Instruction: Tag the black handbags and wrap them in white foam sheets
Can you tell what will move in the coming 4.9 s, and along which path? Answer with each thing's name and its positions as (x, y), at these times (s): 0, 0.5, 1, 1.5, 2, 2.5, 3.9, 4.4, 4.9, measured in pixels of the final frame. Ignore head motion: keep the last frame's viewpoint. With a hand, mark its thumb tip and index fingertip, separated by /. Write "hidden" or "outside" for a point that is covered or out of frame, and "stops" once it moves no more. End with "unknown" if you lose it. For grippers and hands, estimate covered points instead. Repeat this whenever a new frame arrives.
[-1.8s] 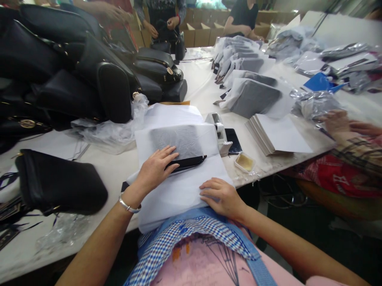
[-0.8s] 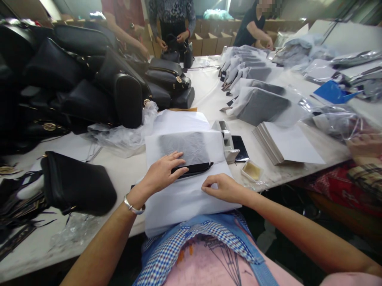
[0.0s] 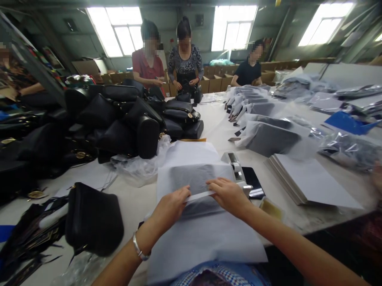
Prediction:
left hand: (183, 201)/(190, 199) (182, 186)/(185, 185) (181, 179)/(185, 173) (203, 201)/(203, 186) (201, 202)/(203, 187) unknown
right hand: (212, 192)/(209, 193) (211, 180)/(209, 180) (207, 177)/(209, 174) (242, 173)/(243, 170) (247, 180)/(245, 181) (249, 195)/(248, 196) (240, 171)/(240, 169) (252, 186)/(249, 185) (248, 197)/(249, 198)

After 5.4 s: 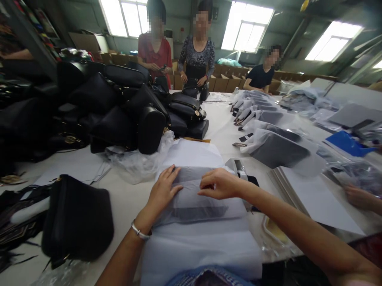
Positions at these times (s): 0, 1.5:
black handbag: (196, 195) (195, 165)
white foam sheet: (196, 195) (197, 164)
left hand: (180, 185)/(181, 169) (171, 175)/(163, 157)
right hand: (201, 193)/(203, 194) (209, 172)/(206, 153)

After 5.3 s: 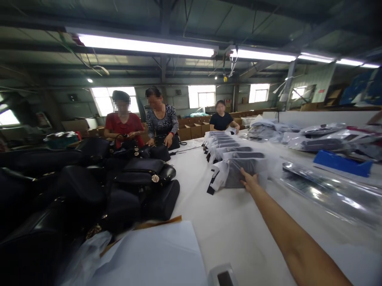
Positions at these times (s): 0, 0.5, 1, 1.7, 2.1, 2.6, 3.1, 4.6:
black handbag: (245, 172) (235, 173) stops
white foam sheet: (244, 170) (233, 171) stops

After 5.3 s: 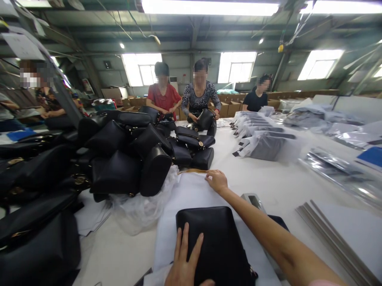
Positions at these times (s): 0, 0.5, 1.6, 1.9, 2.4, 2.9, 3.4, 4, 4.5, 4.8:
white foam sheet: (200, 214) (210, 239) (215, 256) (214, 257) (208, 242) (215, 260) (212, 279) (213, 275) (212, 254) (213, 253)
left hand: (202, 281)/(201, 234) (186, 215)/(189, 193) (183, 208)/(188, 209) (183, 209)/(185, 207) (177, 273)/(187, 268) outside/(218, 254) outside/(218, 260) (220, 273)/(218, 259) (208, 262)/(213, 263) (206, 253)/(210, 257)
right hand: (207, 178)/(206, 179) (218, 196)/(215, 197) (227, 210)/(214, 195) (220, 208)/(212, 193) (245, 253)/(229, 246) outside outside outside (236, 250)/(234, 249) (240, 268)/(231, 248)

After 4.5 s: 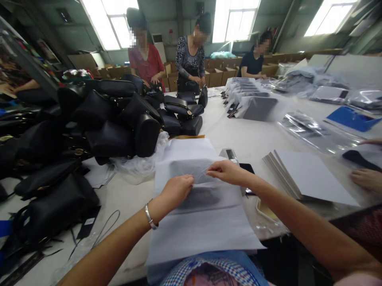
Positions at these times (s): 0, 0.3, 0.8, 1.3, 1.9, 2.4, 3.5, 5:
left hand: (190, 186)/(193, 187) (189, 183)/(192, 185) (189, 177)/(188, 177) (195, 181)/(200, 176) (195, 184)/(201, 176) stops
right hand: (208, 176)/(208, 178) (210, 187)/(205, 177) (208, 173)/(206, 172) (205, 169)/(206, 169) (242, 178)/(240, 179) (251, 191)/(248, 190) (202, 167)/(205, 161) (230, 161)/(232, 159)

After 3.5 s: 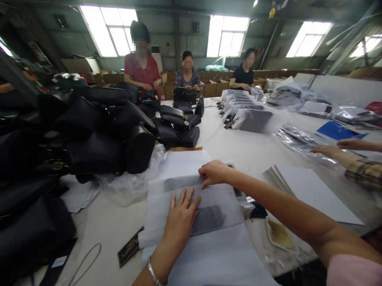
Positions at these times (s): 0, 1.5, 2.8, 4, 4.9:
left hand: (195, 208)/(200, 197) (195, 209)/(200, 198) (188, 203)/(194, 190) (172, 196)/(169, 172) (171, 228)/(174, 205)
right hand: (202, 187)/(205, 179) (233, 179)/(234, 177) (253, 219)/(254, 226) (196, 176)/(192, 167) (202, 229)/(183, 205)

